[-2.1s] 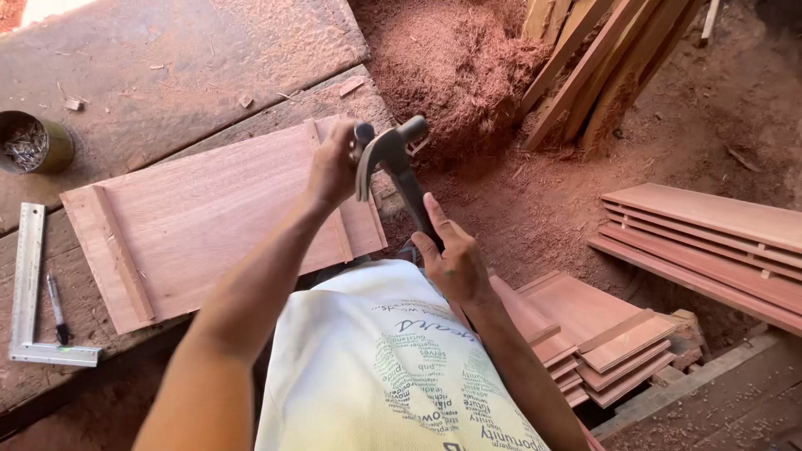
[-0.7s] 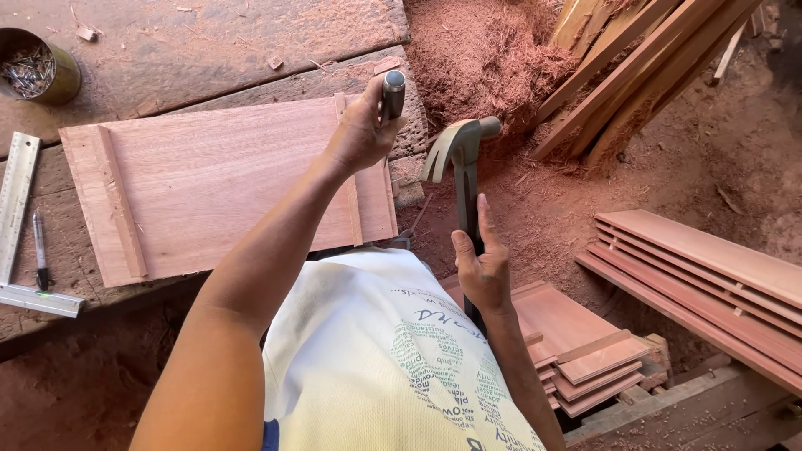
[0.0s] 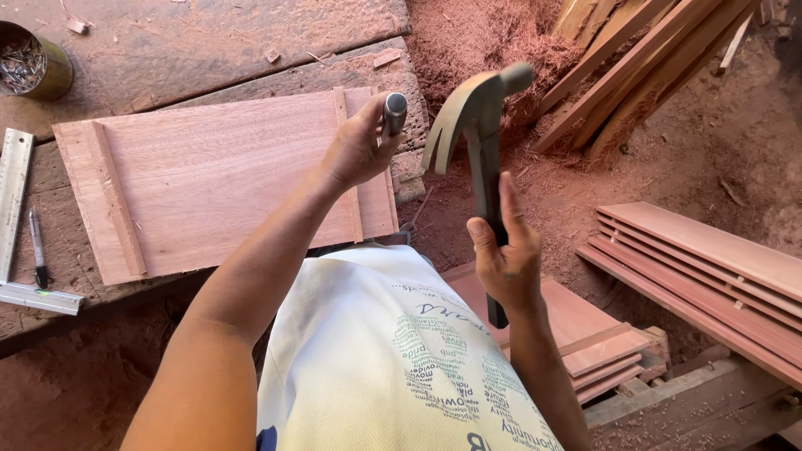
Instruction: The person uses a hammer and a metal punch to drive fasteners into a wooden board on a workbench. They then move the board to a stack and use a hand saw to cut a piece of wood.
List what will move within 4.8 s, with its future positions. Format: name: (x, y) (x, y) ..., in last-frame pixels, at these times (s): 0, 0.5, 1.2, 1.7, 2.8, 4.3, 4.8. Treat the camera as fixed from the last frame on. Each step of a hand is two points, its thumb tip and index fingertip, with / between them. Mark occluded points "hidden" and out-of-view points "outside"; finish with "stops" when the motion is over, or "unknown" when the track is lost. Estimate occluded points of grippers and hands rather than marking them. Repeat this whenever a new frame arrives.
claw hammer: (486, 175) (501, 165) (494, 187) (430, 188) (473, 256) (483, 280) (477, 279)
chisel with metal-capped handle: (392, 119) (387, 146) (386, 149) (374, 139) (383, 151) (374, 72) (384, 84)
left hand: (402, 133)/(400, 98) (396, 155)/(394, 125) (396, 157)/(394, 129) (389, 137)/(382, 124) (397, 146)/(380, 142) (386, 87)/(378, 42) (393, 105)/(392, 62)
right hand: (473, 221)/(506, 174) (480, 229)/(531, 177) (488, 248)/(526, 205) (438, 244)/(459, 201) (464, 285)/(482, 264) (471, 306)/(486, 285) (466, 305)/(478, 285)

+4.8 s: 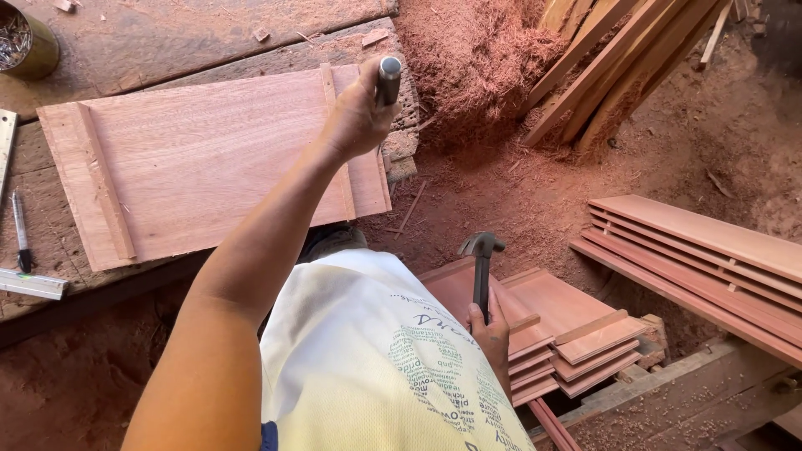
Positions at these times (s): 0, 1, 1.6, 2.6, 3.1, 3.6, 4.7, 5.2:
claw hammer: (481, 279) (516, 178) (667, 215) (442, 178) (470, 179) (578, 150) (488, 213) (486, 211)
chisel with metal-capped handle: (387, 86) (399, 131) (398, 129) (369, 93) (383, 97) (406, 114) (391, 75) (392, 72)
left hand: (396, 107)/(395, 64) (405, 138)/(406, 111) (404, 137)/(409, 109) (390, 92)/(376, 70) (396, 108)/(384, 77) (414, 122)/(414, 96) (404, 91)/(397, 49) (408, 88)/(393, 43)
right hand: (472, 306)/(482, 285) (505, 229)/(541, 184) (546, 250)/(603, 209) (440, 225)/(462, 184) (465, 224)/(491, 183) (545, 224)/(602, 180) (480, 241)/(504, 209) (477, 242)/(500, 211)

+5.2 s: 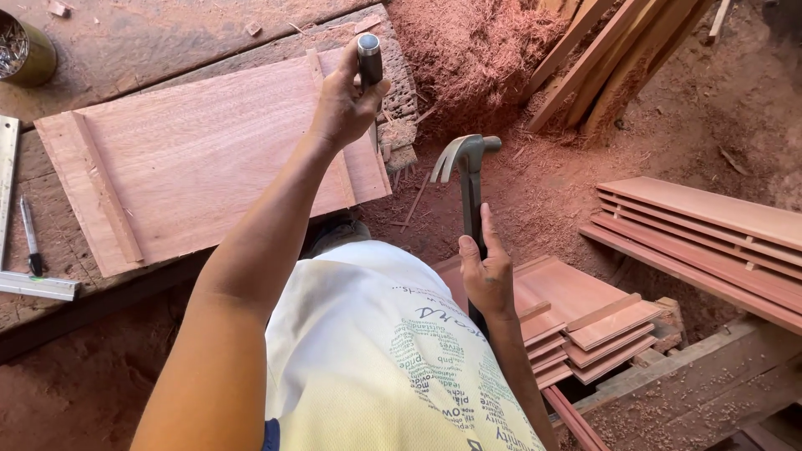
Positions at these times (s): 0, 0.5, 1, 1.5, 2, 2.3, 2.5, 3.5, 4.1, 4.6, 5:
claw hammer: (471, 207) (468, 207) (470, 206) (471, 198) (477, 191) (477, 189) (474, 190) (415, 170) (420, 170) (471, 174) (470, 181)
chisel with metal-capped handle: (371, 68) (373, 67) (372, 65) (384, 107) (390, 127) (389, 126) (388, 127) (376, 147) (364, 101) (354, 65) (384, 62)
left hand: (388, 84)/(370, 39) (389, 83)/(370, 37) (389, 84)/(373, 37) (399, 120)/(394, 85) (399, 135)/(398, 102) (400, 137)/(394, 101) (400, 136)/(395, 103) (393, 146)/(393, 109) (388, 136)/(391, 110) (378, 75)/(363, 52) (417, 55)/(399, 64)
right hand: (462, 238)/(486, 206) (461, 239)/(483, 206) (462, 237)/(485, 204) (462, 230)/(486, 196) (466, 224)/(493, 187) (466, 224)/(491, 185) (465, 225)/(491, 186) (425, 220)/(439, 176) (427, 213)/(440, 166) (465, 214)/(488, 175) (464, 215)/(487, 178)

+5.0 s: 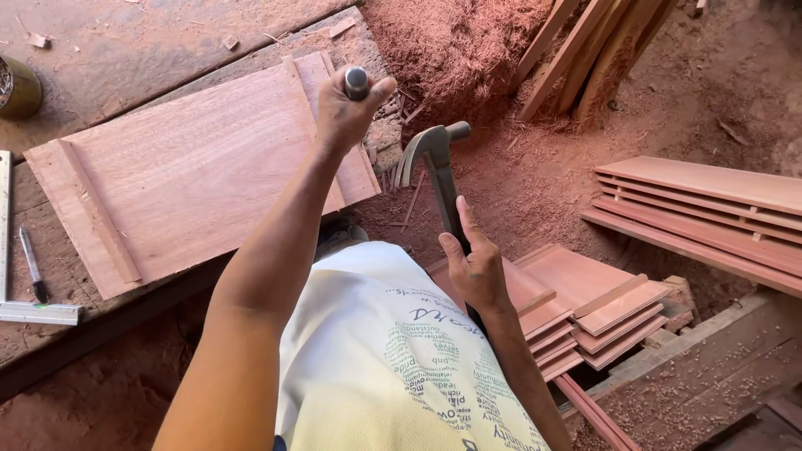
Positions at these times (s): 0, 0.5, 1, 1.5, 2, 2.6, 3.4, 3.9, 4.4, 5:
claw hammer: (446, 200) (450, 193) (455, 183) (462, 171) (394, 174) (442, 179) (435, 185) (442, 163) (404, 177) (402, 192)
chisel with metal-capped handle: (356, 88) (362, 101) (366, 109) (371, 118) (362, 102) (351, 83) (355, 85) (367, 122) (359, 121) (350, 118)
left hand: (388, 79)/(372, 88) (398, 99)/(377, 110) (400, 105)/(380, 116) (400, 113)/(382, 122) (390, 128)/(372, 130) (378, 71)/(364, 94) (386, 76)/(371, 98) (390, 110)/(376, 122) (396, 143)/(394, 131) (387, 112)/(373, 120)
right hand: (442, 235)/(463, 197) (444, 231)/(466, 191) (449, 222)/(472, 183) (455, 220)/(475, 175) (407, 223)/(417, 175) (436, 222)/(459, 182) (429, 226)/(453, 187) (435, 209)/(462, 162) (414, 218)/(426, 174) (407, 237)/(422, 194)

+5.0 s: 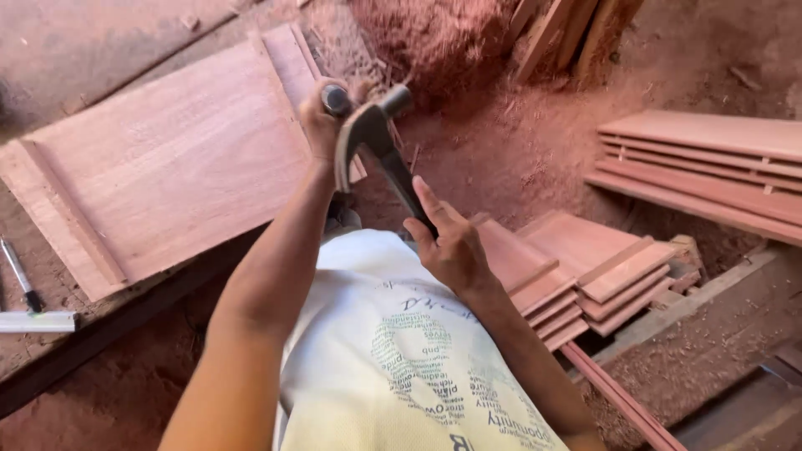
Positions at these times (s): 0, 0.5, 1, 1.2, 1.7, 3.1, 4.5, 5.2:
claw hammer: (397, 175) (507, 241) (516, 246) (516, 238) (509, 223) (493, 133) (501, 117) (486, 161)
chisel with metal-capped handle: (335, 103) (289, 225) (289, 211) (304, 171) (357, 68) (373, 94) hidden (345, 64)
wooden panel with two battens: (186, 163) (218, 188) (216, 203) (214, 154) stops
left hand: (372, 92)/(359, 102) (346, 205)/(351, 181) (344, 199)/(342, 193) (372, 142)/(356, 142) (386, 46)/(377, 72) (397, 75)/(387, 94) (379, 76)/(390, 84) (380, 48)/(370, 66)
right hand: (406, 221)/(418, 176) (499, 268)/(518, 241) (512, 277)/(530, 249) (508, 269)/(526, 240) (502, 258)/(521, 227) (490, 189)/(514, 139) (498, 193)/(546, 142) (487, 199)/(502, 159)

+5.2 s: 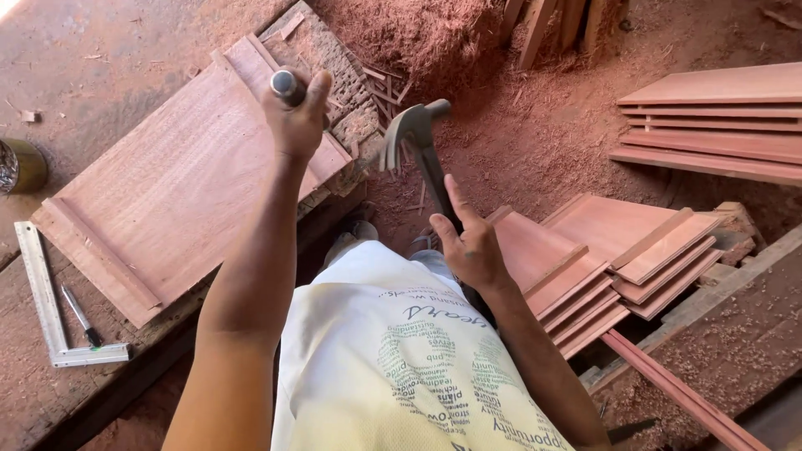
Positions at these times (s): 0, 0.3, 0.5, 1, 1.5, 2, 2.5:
claw hammer: (432, 178) (434, 175) (428, 176) (416, 167) (357, 105) (339, 130) (386, 152)
chisel with metal-capped handle: (289, 91) (312, 92) (316, 85) (320, 90) (312, 88) (303, 86) (294, 84)
left hand: (322, 72)/(317, 91) (343, 76)/(335, 96) (346, 69)/(337, 92) (351, 76)/(337, 96) (350, 89)/(342, 79) (354, 125)/(352, 114) (324, 68)/(315, 86)
right hand: (434, 217)/(451, 175) (433, 218)/(452, 177) (428, 217)/(449, 176) (414, 209)/(437, 164) (376, 180)/(388, 121) (368, 191)/(371, 139) (388, 195)/(407, 150)

